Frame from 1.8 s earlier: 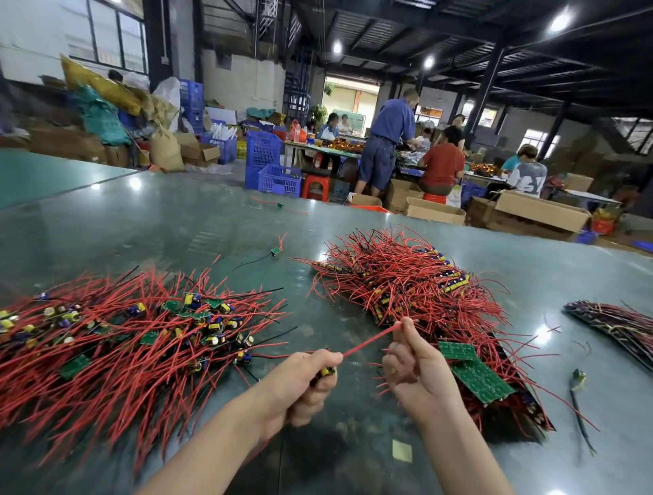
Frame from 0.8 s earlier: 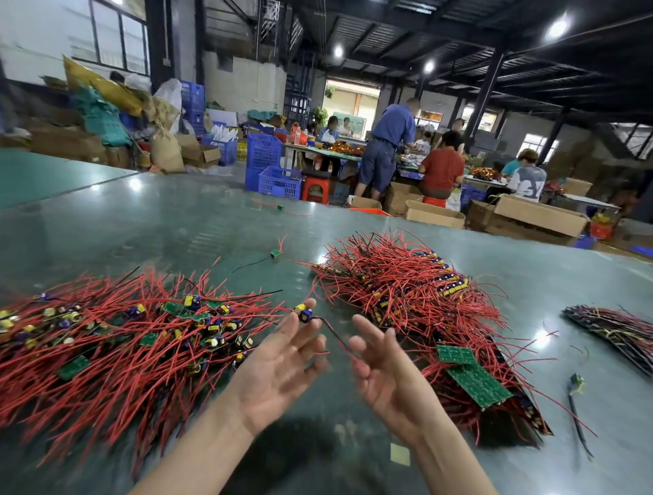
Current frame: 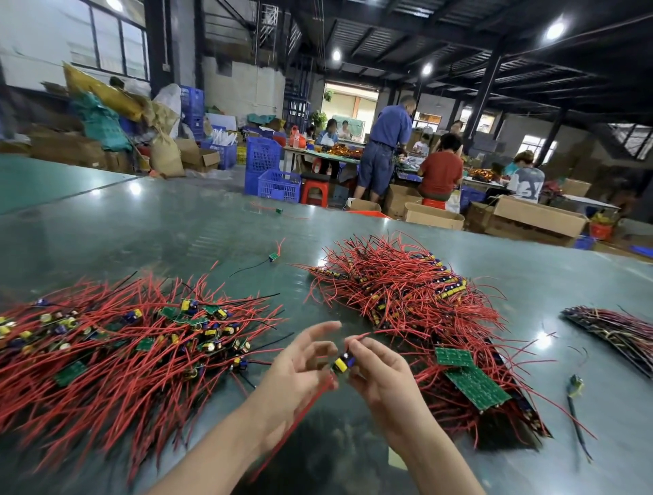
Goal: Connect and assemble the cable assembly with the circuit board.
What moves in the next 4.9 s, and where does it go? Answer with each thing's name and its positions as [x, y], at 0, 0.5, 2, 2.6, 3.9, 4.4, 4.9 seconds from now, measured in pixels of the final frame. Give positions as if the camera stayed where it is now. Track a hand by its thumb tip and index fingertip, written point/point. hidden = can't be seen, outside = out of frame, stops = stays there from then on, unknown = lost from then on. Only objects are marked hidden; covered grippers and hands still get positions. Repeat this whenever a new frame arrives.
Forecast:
small driver board with red and black wires: [344, 363] [339, 361] [303, 366] [297, 354] [298, 356] [291, 349] [288, 346]
left hand: [332, 375]/[347, 332] [341, 356]/[344, 378] [326, 360]/[300, 379] [330, 345]/[305, 379] [327, 351]/[309, 376] [318, 343]/[300, 373] [317, 339]/[298, 372]
right hand: [347, 347]/[338, 348] [340, 351]/[337, 359] [379, 332]/[365, 336] [384, 327]/[372, 326] [367, 340]/[360, 339] [379, 332]/[373, 327] [393, 328]/[388, 323]

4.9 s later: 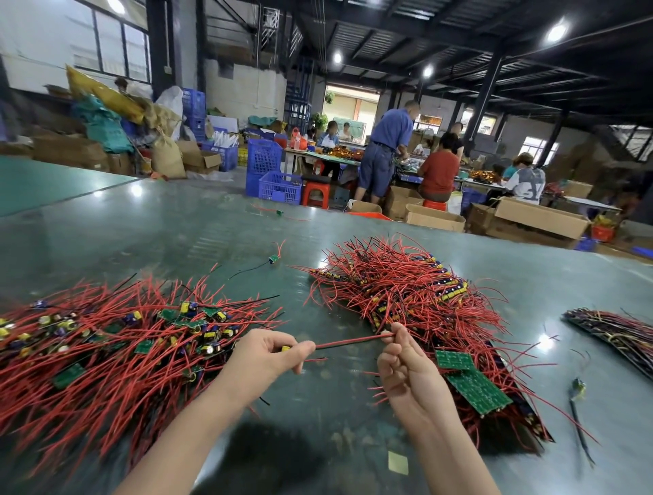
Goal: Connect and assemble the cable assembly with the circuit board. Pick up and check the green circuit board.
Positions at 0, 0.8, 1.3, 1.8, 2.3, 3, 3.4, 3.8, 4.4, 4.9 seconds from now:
short green circuit board strip with wires: [455, 360] [455, 360] [455, 360] [443, 359] [416, 333] [346, 350] [325, 348] [329, 358] stops
pile of loose red-wired driver boards: [124, 354] [124, 354] [124, 354] [124, 354] [106, 352] [108, 345] stops
left hand: [316, 342]/[297, 375] [199, 311]/[197, 280] [332, 419]/[339, 394] [274, 389]/[282, 348] [210, 347]/[233, 307] [313, 347]/[342, 348] [320, 361]/[323, 351] [331, 373]/[327, 356] [326, 365]/[323, 359] [327, 367]/[324, 357]
right hand: [393, 331]/[388, 326] [396, 335]/[385, 328] [393, 339]/[379, 329] [433, 358]/[454, 345] [400, 342]/[420, 320] [326, 368]/[343, 332] [345, 351]/[346, 335] [340, 355]/[334, 351] [336, 363]/[328, 357] [337, 366]/[326, 365]

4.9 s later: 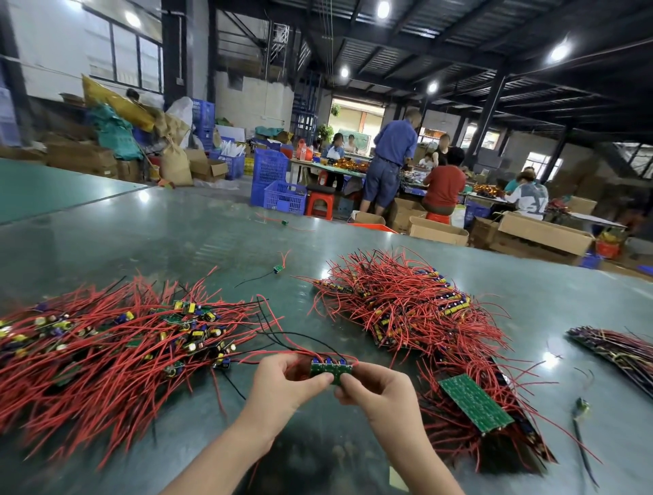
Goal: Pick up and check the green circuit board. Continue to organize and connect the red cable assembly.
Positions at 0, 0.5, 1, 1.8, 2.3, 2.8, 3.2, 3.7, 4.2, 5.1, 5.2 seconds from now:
short green circuit board strip with wires: [332, 369] [332, 366] [290, 365] hidden hidden hidden hidden hidden hidden hidden hidden
small driver board with red and black wires: hidden hidden [407, 355] [344, 362] [337, 369] [341, 375] [343, 380] [336, 372] [332, 376] [318, 376] [322, 372]
left hand: [330, 379]/[328, 368] [330, 374]/[332, 365] [300, 365]/[292, 354] [332, 366]/[349, 369] [336, 380]/[346, 378] [338, 387]/[338, 374] [337, 382]/[344, 374] [337, 360]/[339, 382] [331, 361]/[332, 388] [337, 358]/[321, 384] [337, 357]/[324, 382]
right hand: [340, 378]/[330, 377] [339, 377]/[339, 363] [399, 358]/[397, 354] [339, 378]/[335, 363] [341, 370]/[338, 352] [349, 368]/[344, 363] [350, 364]/[346, 364] [351, 363]/[343, 366] [337, 368]/[335, 367] [341, 368]/[339, 374] [338, 366]/[333, 369]

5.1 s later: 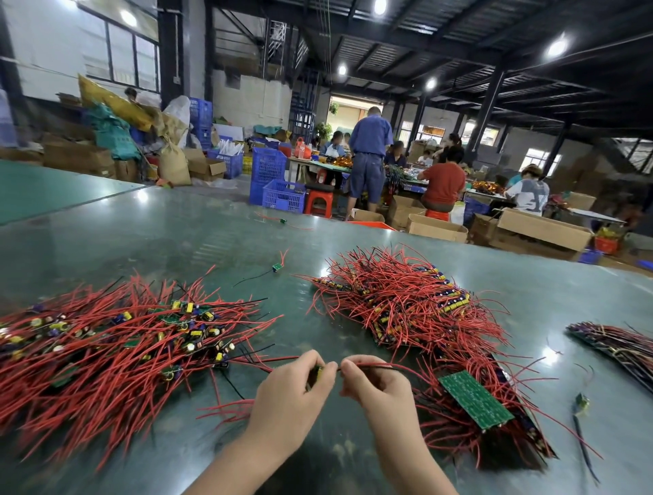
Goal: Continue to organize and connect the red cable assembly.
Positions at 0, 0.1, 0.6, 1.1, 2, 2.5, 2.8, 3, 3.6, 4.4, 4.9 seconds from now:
small driver board with red and black wires: [316, 375] [320, 371] [328, 377] [328, 379] [301, 368] [285, 356] [284, 359] [286, 363] [287, 357] [331, 364] [332, 368]
left hand: [336, 356]/[319, 383] [335, 355]/[322, 381] [345, 371]/[329, 388] [343, 373]/[325, 374] [332, 360]/[295, 383] [316, 348]/[279, 366] [310, 354]/[274, 370] [309, 366]/[273, 376] [318, 349]/[281, 366] [333, 368]/[340, 362] [327, 368]/[327, 381]
right hand: [339, 366]/[338, 373] [337, 365]/[331, 367] [343, 373]/[340, 375] [345, 374]/[340, 373] [354, 364]/[349, 367] [358, 365]/[350, 367] [364, 360]/[357, 363] [360, 370]/[356, 383] [384, 342]/[373, 339] [335, 368]/[332, 364] [332, 374]/[337, 369]

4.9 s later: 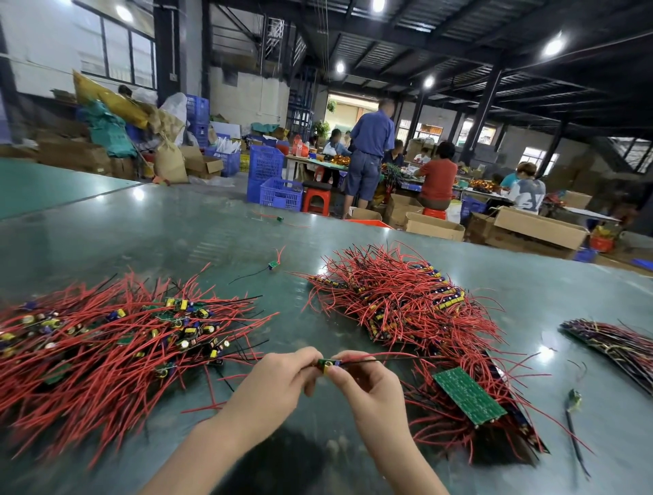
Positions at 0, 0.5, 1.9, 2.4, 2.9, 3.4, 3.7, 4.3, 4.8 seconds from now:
short green circuit board strip with wires: [289, 385] [289, 385] [289, 385] [289, 385] [289, 385] [300, 386] [310, 382] [325, 365] [330, 363]
small driver board with red and black wires: [326, 364] [338, 360] [380, 341] [340, 357] [184, 284] hidden hidden hidden hidden
left hand: [322, 364]/[322, 377] [319, 365]/[317, 383] [288, 342]/[295, 353] [334, 367]/[330, 349] [170, 288]/[150, 272] [310, 383]/[302, 362] [316, 392]/[307, 367] [317, 372]/[310, 367] [322, 373]/[327, 359]
right hand: [327, 370]/[331, 365] [334, 366]/[340, 362] [384, 342]/[379, 343] [338, 363]/[341, 360] [332, 366]/[313, 360] [327, 383]/[316, 380] [315, 389]/[314, 378] [328, 373]/[323, 367] [331, 377]/[321, 364]

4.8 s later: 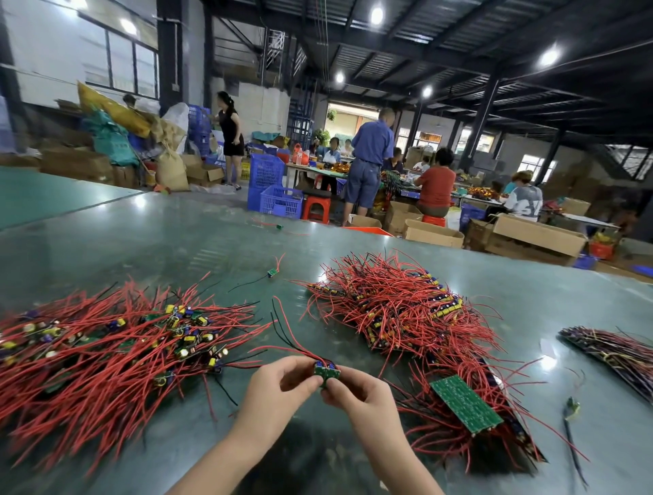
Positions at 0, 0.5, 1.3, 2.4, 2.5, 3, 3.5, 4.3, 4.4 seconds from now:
short green circuit board strip with wires: [325, 371] [325, 371] [308, 357] hidden hidden hidden hidden hidden hidden
small driver board with red and black wires: hidden hidden [344, 367] [333, 364] [330, 363] [324, 366] [325, 375] stops
left hand: [319, 382]/[324, 368] [319, 381]/[327, 366] [311, 366]/[308, 353] [325, 364]/[340, 354] [318, 364]/[333, 347] [318, 378]/[326, 352] [324, 392]/[332, 378] [331, 379]/[334, 382] [332, 381]/[336, 382]
right hand: [328, 385]/[317, 373] [327, 385]/[318, 371] [332, 377]/[332, 366] [325, 375]/[323, 357] [325, 381]/[323, 355] [334, 374]/[324, 365] [337, 371]/[331, 367] [335, 368]/[330, 370] [334, 368]/[329, 373]

